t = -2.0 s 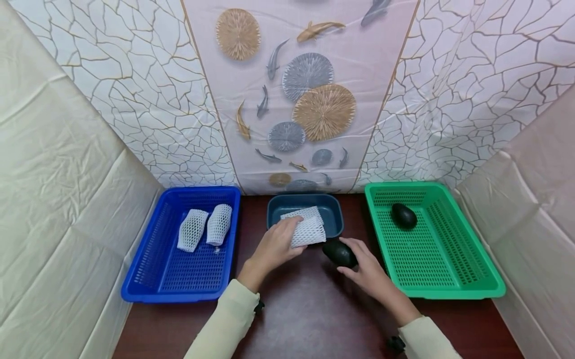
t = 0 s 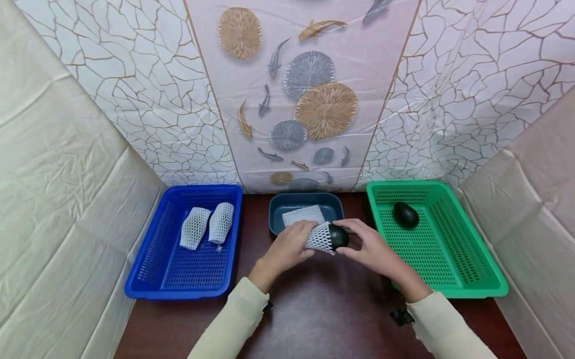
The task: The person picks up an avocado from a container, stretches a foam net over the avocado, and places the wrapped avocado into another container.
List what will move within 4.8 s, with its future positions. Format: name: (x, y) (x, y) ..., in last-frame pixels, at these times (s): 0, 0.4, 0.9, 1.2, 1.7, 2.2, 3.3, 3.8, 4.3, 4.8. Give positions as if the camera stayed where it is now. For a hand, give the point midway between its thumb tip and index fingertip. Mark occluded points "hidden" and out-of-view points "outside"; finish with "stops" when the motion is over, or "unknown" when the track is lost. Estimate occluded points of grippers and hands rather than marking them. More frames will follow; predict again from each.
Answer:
dark green avocado: (332, 236) (329, 239) (326, 243) (325, 244) (321, 241) (321, 240) (316, 234) (287, 217) (261, 210) (230, 211)
white foam net sleeve: (318, 237) (320, 240) (321, 244) (323, 243) (323, 241) (323, 240) (320, 234) (292, 215) (265, 208) (233, 209)
left hand: (323, 236) (326, 239) (330, 243) (331, 242) (329, 240) (325, 239) (323, 233) (296, 214) (272, 207) (240, 208)
right hand: (339, 236) (336, 238) (333, 241) (334, 240) (338, 237) (339, 235) (333, 231) (322, 231) (300, 236) (277, 249)

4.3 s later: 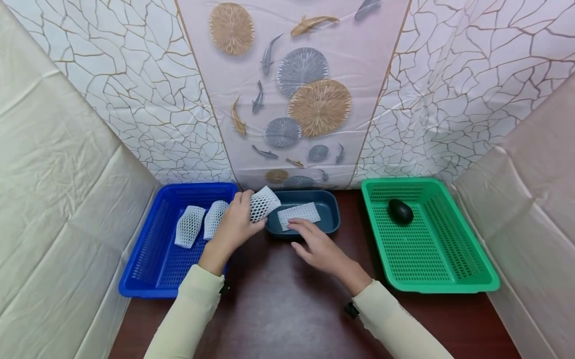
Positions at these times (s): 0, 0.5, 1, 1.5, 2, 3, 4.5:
dark green avocado: (255, 207) (224, 209) (197, 219) (181, 236) (175, 250) (175, 258) (183, 266)
white foam net sleeve: (260, 205) (228, 207) (199, 217) (181, 236) (176, 252) (175, 260) (183, 267)
left hand: (266, 205) (235, 206) (205, 217) (186, 233) (181, 246) (180, 251) (200, 232)
right hand: (295, 234) (272, 246) (248, 259) (237, 267) (235, 273) (236, 275) (245, 266)

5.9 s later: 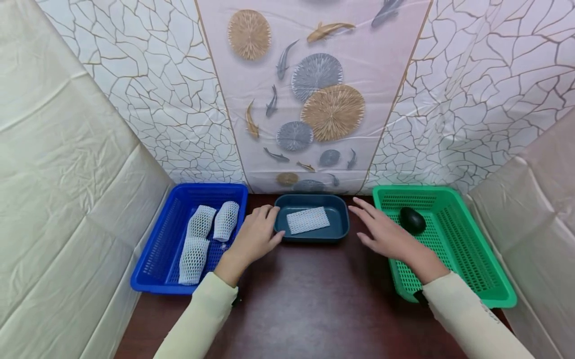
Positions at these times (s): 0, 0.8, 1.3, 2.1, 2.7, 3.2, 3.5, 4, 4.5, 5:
left hand: (287, 218) (303, 233) (304, 236) stops
right hand: (358, 220) (397, 210) (411, 210) (417, 216) (416, 217) (416, 217) (416, 217) (417, 214) (416, 212) (413, 209)

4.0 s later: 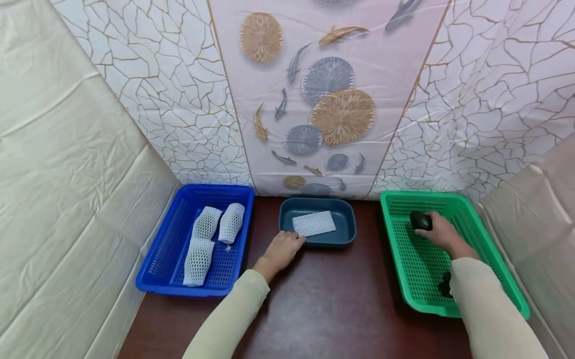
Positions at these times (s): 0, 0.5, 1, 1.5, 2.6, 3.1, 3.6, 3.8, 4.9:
dark green avocado: (422, 221) (421, 219) (421, 218) (406, 214) (357, 247) (349, 262) (346, 270) (345, 273) (343, 277)
right hand: (425, 221) (424, 218) (422, 216) (407, 212) (359, 245) (351, 259) (349, 267) (349, 269) (347, 271)

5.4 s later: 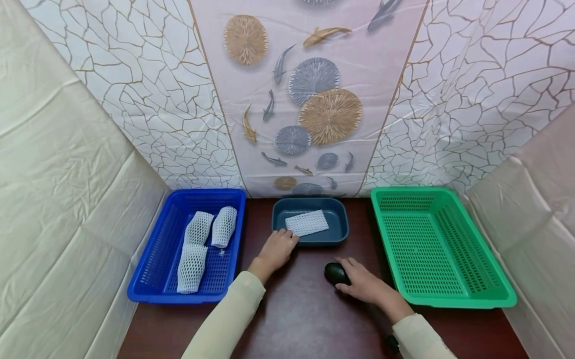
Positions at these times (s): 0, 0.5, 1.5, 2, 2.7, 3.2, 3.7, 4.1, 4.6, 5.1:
white foam net sleeve: (306, 223) (306, 223) (310, 223) (310, 222) (312, 221) (312, 216) (312, 211) (317, 214) (322, 221) (324, 222)
left hand: (299, 243) (302, 238) (308, 228) (309, 231) (312, 221) (308, 214) (307, 208) (310, 211) (316, 215) (321, 217)
right hand: (341, 269) (340, 258) (326, 222) (325, 219) (325, 217) (333, 211) (342, 209) (342, 212) (344, 216) (343, 219)

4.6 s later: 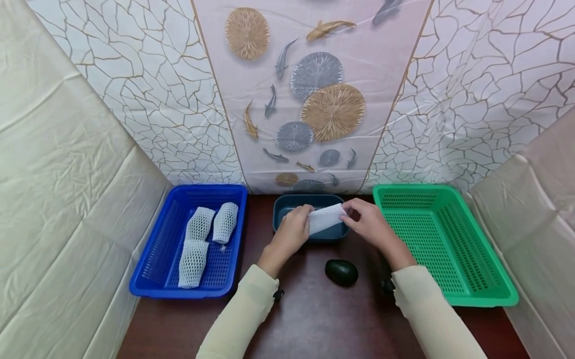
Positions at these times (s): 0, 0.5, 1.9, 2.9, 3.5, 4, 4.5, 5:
white foam net sleeve: (323, 218) (326, 219) (324, 228) (329, 233) (325, 235) (324, 237) (328, 231) (326, 231)
left hand: (317, 212) (323, 215) (328, 209) (335, 227) (329, 219) (325, 220) (334, 226) (331, 229)
right hand: (345, 213) (344, 217) (340, 241) (340, 232) (345, 238) (345, 242) (347, 234) (345, 233)

